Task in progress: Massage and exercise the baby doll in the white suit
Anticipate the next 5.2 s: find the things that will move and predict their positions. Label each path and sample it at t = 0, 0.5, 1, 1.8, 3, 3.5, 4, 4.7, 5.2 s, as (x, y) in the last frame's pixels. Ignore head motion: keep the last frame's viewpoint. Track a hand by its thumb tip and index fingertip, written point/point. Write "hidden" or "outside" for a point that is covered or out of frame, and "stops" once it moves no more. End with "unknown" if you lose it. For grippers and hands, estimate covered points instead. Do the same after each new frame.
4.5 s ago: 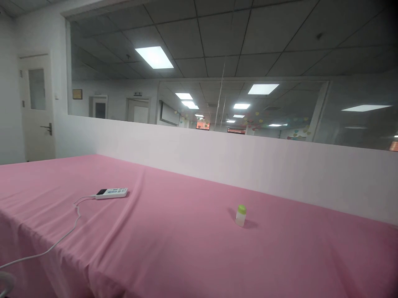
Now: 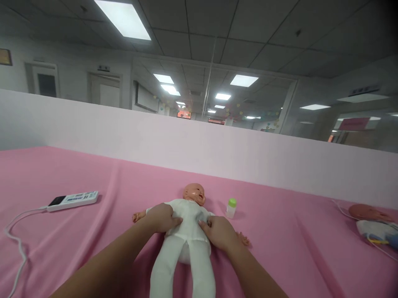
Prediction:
baby doll in white suit: (189, 225) (190, 224) (190, 226) (190, 230) (189, 254) (194, 269) (196, 268) (197, 271) (196, 268)
left hand: (181, 220)/(168, 227) (182, 213)/(171, 219) (183, 215)/(182, 202) (183, 213)/(183, 211) unknown
right hand: (201, 219)/(209, 232) (202, 218)/(211, 230) (202, 219)/(206, 210) (202, 217)/(208, 222) (204, 209)/(209, 200) (208, 204)/(207, 198) (210, 201)/(208, 199) (208, 208)/(211, 200) (211, 204)/(209, 199)

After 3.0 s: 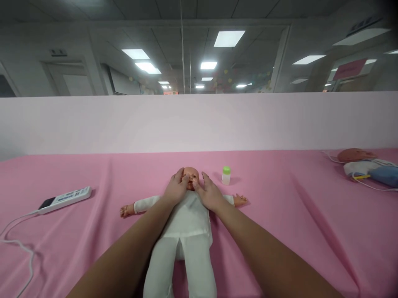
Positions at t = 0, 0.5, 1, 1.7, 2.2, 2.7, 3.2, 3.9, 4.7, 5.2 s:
baby doll in white suit: (187, 223) (192, 235) (195, 233) (195, 236) (194, 234) (191, 239) (192, 239) (199, 237) stops
right hand: (195, 182)/(201, 173) (199, 176)/(198, 172) (201, 174)/(200, 172) (199, 180)/(202, 173) (202, 176)/(200, 173) (196, 180)/(199, 174) (201, 176)/(199, 174) stops

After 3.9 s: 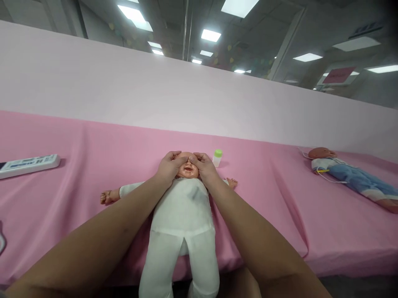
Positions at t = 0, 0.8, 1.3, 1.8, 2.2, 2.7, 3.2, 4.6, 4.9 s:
right hand: (192, 158)/(194, 154) (192, 159)/(194, 155) (194, 158)/(195, 155) (195, 161)/(195, 156) (194, 162)/(195, 155) (199, 163)/(197, 153) (198, 162)/(197, 153) (198, 160)/(196, 152) (199, 164)/(197, 153)

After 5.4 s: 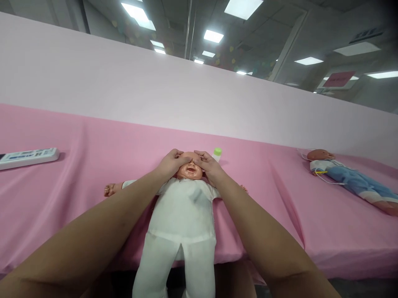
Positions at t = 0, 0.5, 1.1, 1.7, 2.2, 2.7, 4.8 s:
baby doll in white suit: (184, 214) (183, 215) (183, 207) (185, 209) (185, 208) (185, 208) (183, 199)
left hand: (191, 158)/(186, 157) (188, 154)/(186, 156) (183, 156)/(181, 153) (185, 153)/(183, 155) (184, 154)/(184, 156) (191, 155)/(184, 154) (183, 153)/(186, 154)

